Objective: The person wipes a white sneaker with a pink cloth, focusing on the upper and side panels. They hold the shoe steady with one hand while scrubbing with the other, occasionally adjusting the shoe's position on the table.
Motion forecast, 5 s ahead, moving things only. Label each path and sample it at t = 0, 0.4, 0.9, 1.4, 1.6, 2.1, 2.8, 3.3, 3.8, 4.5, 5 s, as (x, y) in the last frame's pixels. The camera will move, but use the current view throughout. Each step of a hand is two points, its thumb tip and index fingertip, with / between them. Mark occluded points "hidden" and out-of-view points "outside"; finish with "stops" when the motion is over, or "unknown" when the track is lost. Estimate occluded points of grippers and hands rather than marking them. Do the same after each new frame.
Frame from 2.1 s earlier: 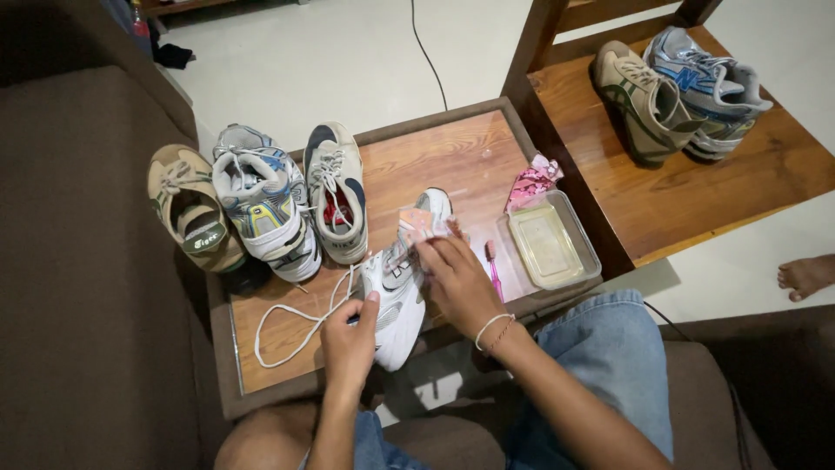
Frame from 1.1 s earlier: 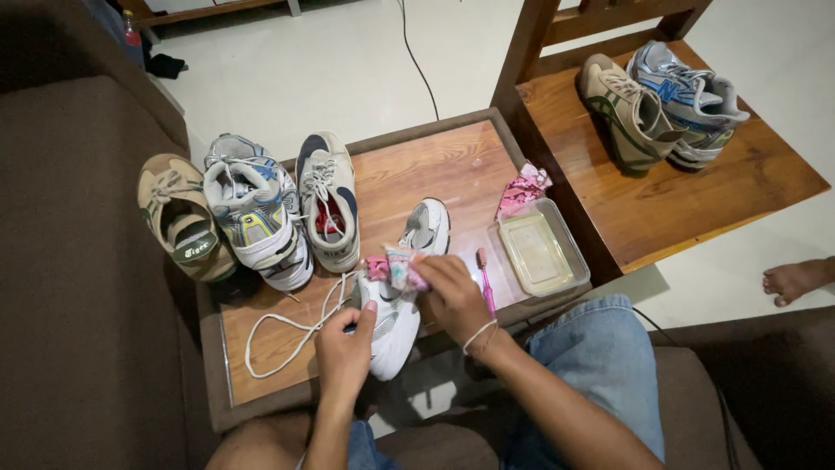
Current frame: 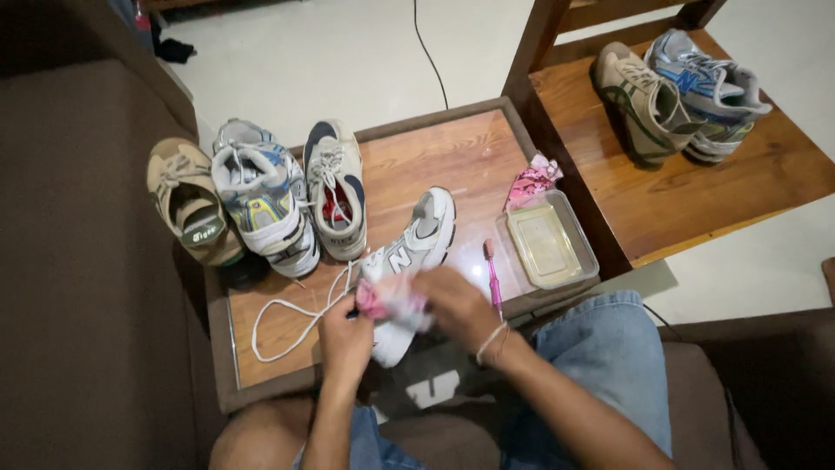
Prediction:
white New Balance sneaker: (404, 268) (406, 273) (404, 280) (410, 282) (413, 284) (405, 287) (404, 283) (405, 281) (405, 279) (401, 272) (400, 271)
pink patterned cloth: (391, 300) (407, 276) (429, 251) (458, 237) (471, 217) (407, 270) (399, 269) (396, 272) (397, 271) (398, 306) (388, 322)
left hand: (372, 297)/(379, 304) (372, 291)/(366, 323) (377, 295)/(367, 329) (386, 299)/(375, 329) (390, 304)/(378, 333) (380, 298)/(370, 328) (375, 300)/(366, 330) (372, 307)/(369, 327) (375, 303)/(370, 325) (366, 296)/(365, 328) (366, 297)/(372, 329)
right hand: (418, 292)/(407, 287) (426, 282)/(427, 271) (466, 255)/(452, 223) (489, 239)/(493, 195) (502, 223)/(496, 199) (431, 291)/(415, 291) (421, 301)/(414, 290) (420, 310)/(403, 308) (433, 300)/(407, 295) (401, 335)/(388, 332) (411, 342)/(390, 347)

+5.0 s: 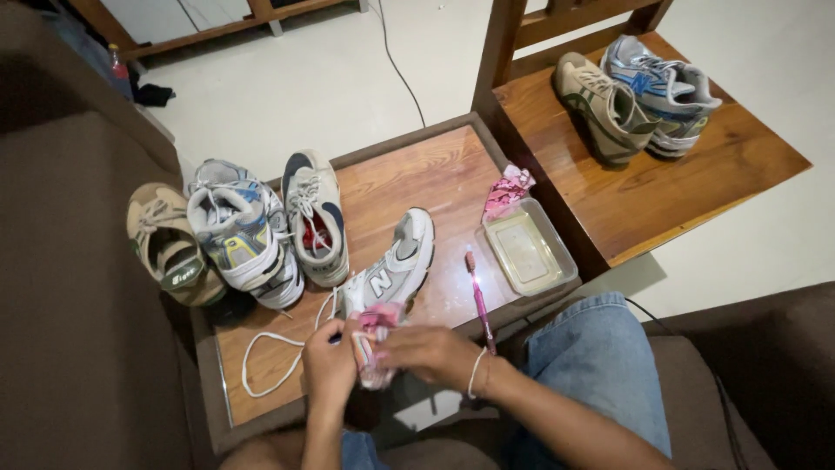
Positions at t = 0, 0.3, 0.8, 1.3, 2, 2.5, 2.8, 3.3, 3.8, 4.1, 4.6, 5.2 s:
pink patterned cloth: (374, 339) (413, 243) (389, 295) (388, 291) (421, 235) (380, 321) (432, 246) (379, 306) (388, 280) (390, 301) (400, 276) (378, 330)
left hand: (353, 316)/(360, 348) (358, 315)/(357, 343) (358, 317)/(356, 347) (359, 314)/(352, 346) (357, 313)/(352, 346) (352, 318)/(345, 348) (354, 313)/(344, 349) (348, 318)/(342, 346) (359, 314)/(348, 349) stops
right hand: (399, 358)/(377, 364) (438, 262)/(419, 239) (397, 332)/(382, 326) (411, 321)/(389, 316) (437, 270)/(419, 254) (398, 363)/(374, 367) (470, 250)/(459, 223) (397, 344)/(382, 343) (418, 295)/(400, 282) (409, 332)/(390, 328) (407, 305)/(398, 294) (396, 352)/(380, 353)

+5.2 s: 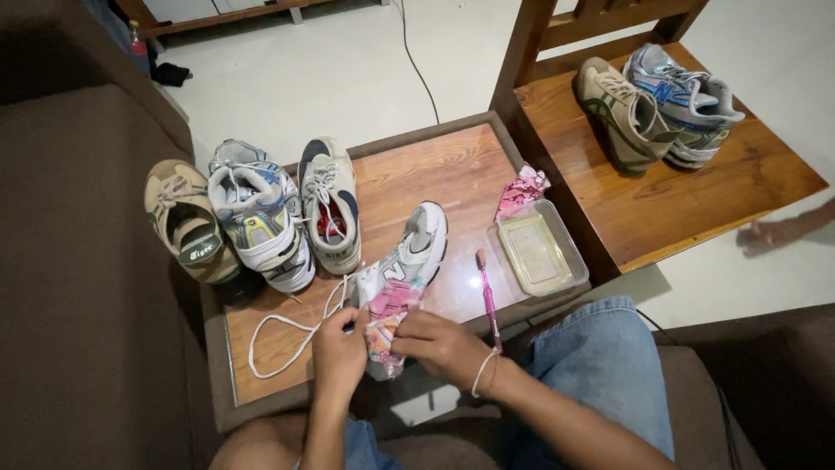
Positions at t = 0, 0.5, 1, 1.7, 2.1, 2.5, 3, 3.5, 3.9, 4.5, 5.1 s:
pink patterned cloth: (389, 321) (404, 291) (437, 281) (425, 252) (425, 235) (401, 291) (388, 317) (385, 333) (406, 278) (399, 322) (423, 285)
right hand: (406, 344)/(390, 344) (428, 307)/(416, 304) (445, 293)/(429, 281) (450, 241)/(436, 225) (436, 250)/(425, 234) (406, 306)/(398, 298) (403, 329)/(392, 318) (407, 334)/(392, 332) (430, 291)/(414, 282) (413, 327)/(395, 319) (442, 283)/(427, 274)

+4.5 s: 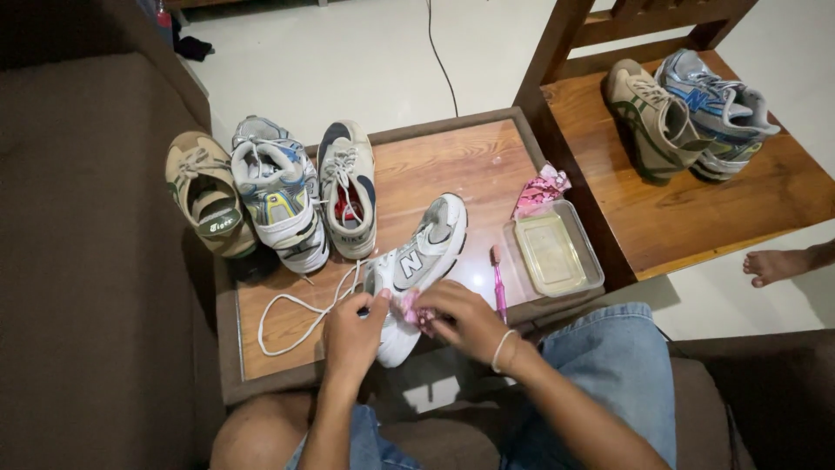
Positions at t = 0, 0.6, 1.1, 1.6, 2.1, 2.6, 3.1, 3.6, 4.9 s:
pink patterned cloth: (414, 311) (440, 277) (424, 300) (422, 307) (446, 269) (433, 287) (461, 260) (431, 288) (421, 314)
right hand: (427, 317)/(410, 308) (458, 276)/(445, 266) (441, 309)/(423, 294) (441, 310)/(425, 300) (462, 278)/(448, 264) (457, 292)/(438, 275) (474, 268)/(463, 246) (447, 292)/(432, 278) (437, 315)/(419, 304)

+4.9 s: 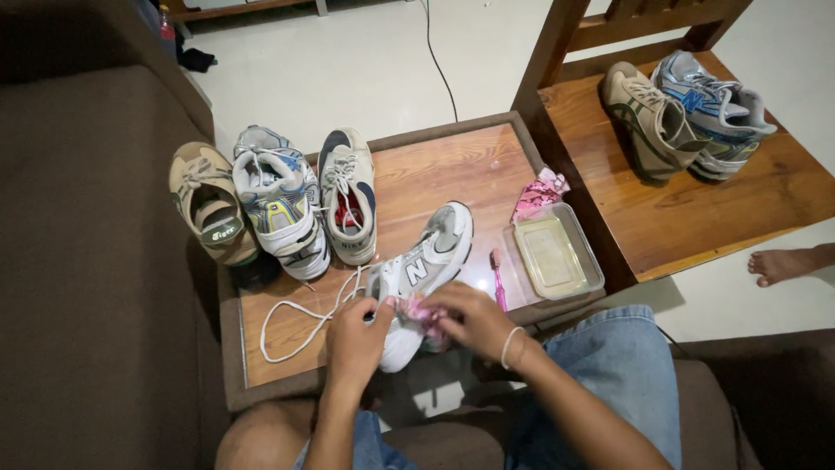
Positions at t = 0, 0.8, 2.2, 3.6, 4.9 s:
pink patterned cloth: (423, 317) (433, 283) (418, 334) (418, 316) (438, 265)
left hand: (388, 300)/(379, 329) (395, 302)/(377, 329) (396, 302)/(386, 319) (397, 304)/(387, 314) (405, 299)/(391, 314)
right hand: (439, 319)/(421, 308) (448, 293)/(432, 282) (428, 338)/(412, 328) (438, 316)/(418, 312) (463, 270)/(451, 257)

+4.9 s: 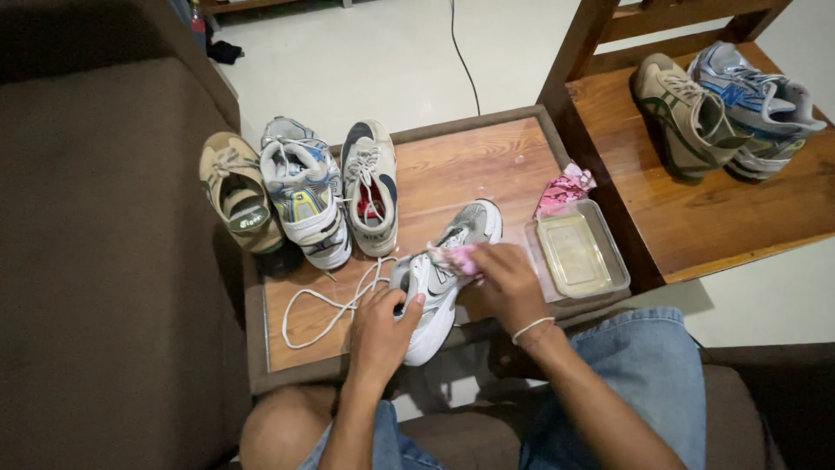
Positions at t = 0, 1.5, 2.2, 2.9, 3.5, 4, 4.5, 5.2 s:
pink patterned cloth: (455, 260) (454, 326) (438, 296) (471, 246) (439, 296) (428, 297) (422, 300) (473, 238)
left hand: (422, 293)/(407, 307) (421, 292)/(405, 310) (410, 292)/(400, 313) (413, 287)/(401, 315) (408, 287)/(398, 312) (403, 290)/(392, 313) (404, 291)/(395, 313) (414, 295)/(399, 315)
right hand: (481, 265)/(469, 252) (474, 314)/(457, 316) (453, 307)/(446, 292) (489, 262)/(473, 251) (442, 316)/(433, 311) (443, 323)/(430, 320) (438, 315)/(425, 313) (498, 258)/(482, 244)

